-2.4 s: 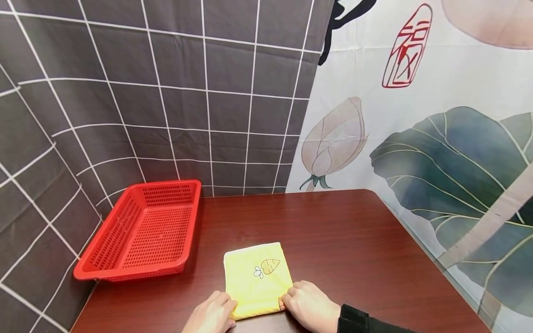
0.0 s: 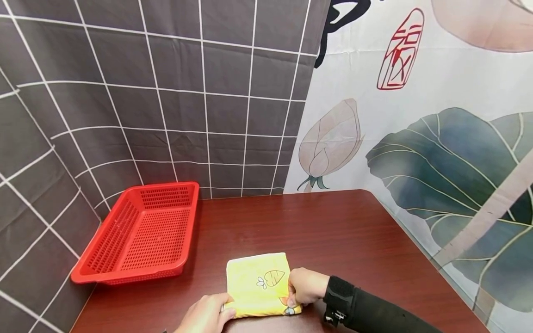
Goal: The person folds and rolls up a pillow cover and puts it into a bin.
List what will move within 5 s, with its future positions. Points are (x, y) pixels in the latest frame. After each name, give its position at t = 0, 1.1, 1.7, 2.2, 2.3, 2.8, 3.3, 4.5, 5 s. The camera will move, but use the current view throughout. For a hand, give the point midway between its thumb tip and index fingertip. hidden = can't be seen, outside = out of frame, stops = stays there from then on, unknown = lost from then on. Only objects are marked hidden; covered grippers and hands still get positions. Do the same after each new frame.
right hand: (295, 305) (297, 306) (297, 306) (297, 304) (296, 302) (294, 312) (290, 303) (291, 295) (291, 293)

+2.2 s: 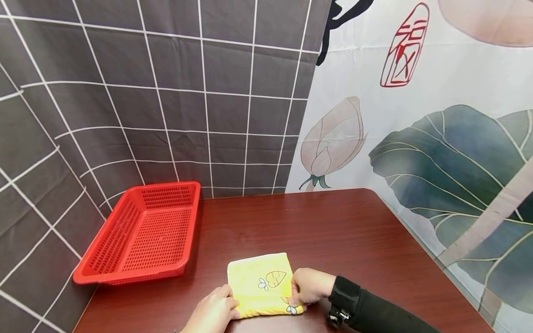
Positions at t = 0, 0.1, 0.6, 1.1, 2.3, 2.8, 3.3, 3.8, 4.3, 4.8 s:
left hand: (241, 318) (241, 318) (242, 317) (241, 315) (241, 314) (241, 307) (240, 300) (238, 295) (236, 313) (237, 312)
right hand: (299, 305) (298, 303) (296, 313) (292, 304) (293, 296) (293, 294) (295, 295) (295, 296) (294, 290) (293, 310)

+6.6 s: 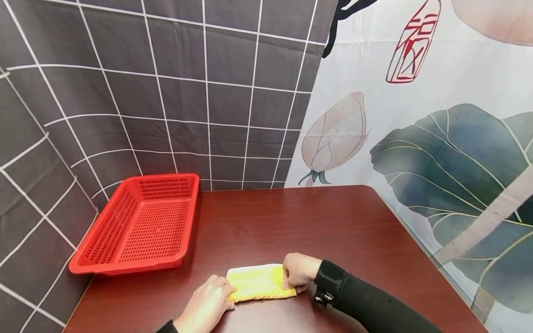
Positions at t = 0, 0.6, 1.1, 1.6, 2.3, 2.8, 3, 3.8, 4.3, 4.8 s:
left hand: (236, 302) (234, 291) (236, 290) (237, 302) (238, 301) (235, 305) (235, 303) (237, 305) (239, 301) (240, 300)
right hand: (290, 289) (291, 289) (291, 288) (290, 286) (287, 300) (288, 291) (288, 296) (289, 292) (289, 288) (291, 300)

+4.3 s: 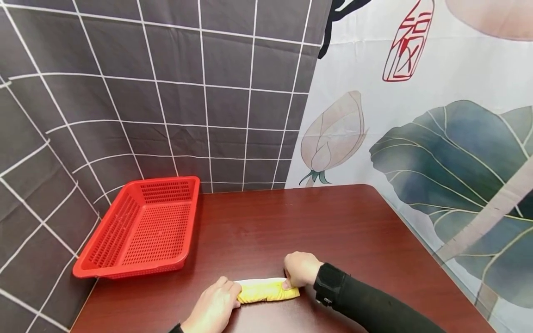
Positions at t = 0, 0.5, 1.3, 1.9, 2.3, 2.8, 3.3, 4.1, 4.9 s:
yellow pillow cover: (263, 290) (262, 291) (261, 289) (264, 288) (262, 287) (264, 287) (266, 288) (207, 263) (152, 220)
left hand: (241, 301) (242, 300) (243, 286) (260, 297) (267, 287) (265, 287) (260, 295) (202, 270) (153, 220)
right hand: (291, 287) (292, 299) (290, 297) (292, 295) (290, 293) (291, 291) (290, 291) (308, 284) (318, 280)

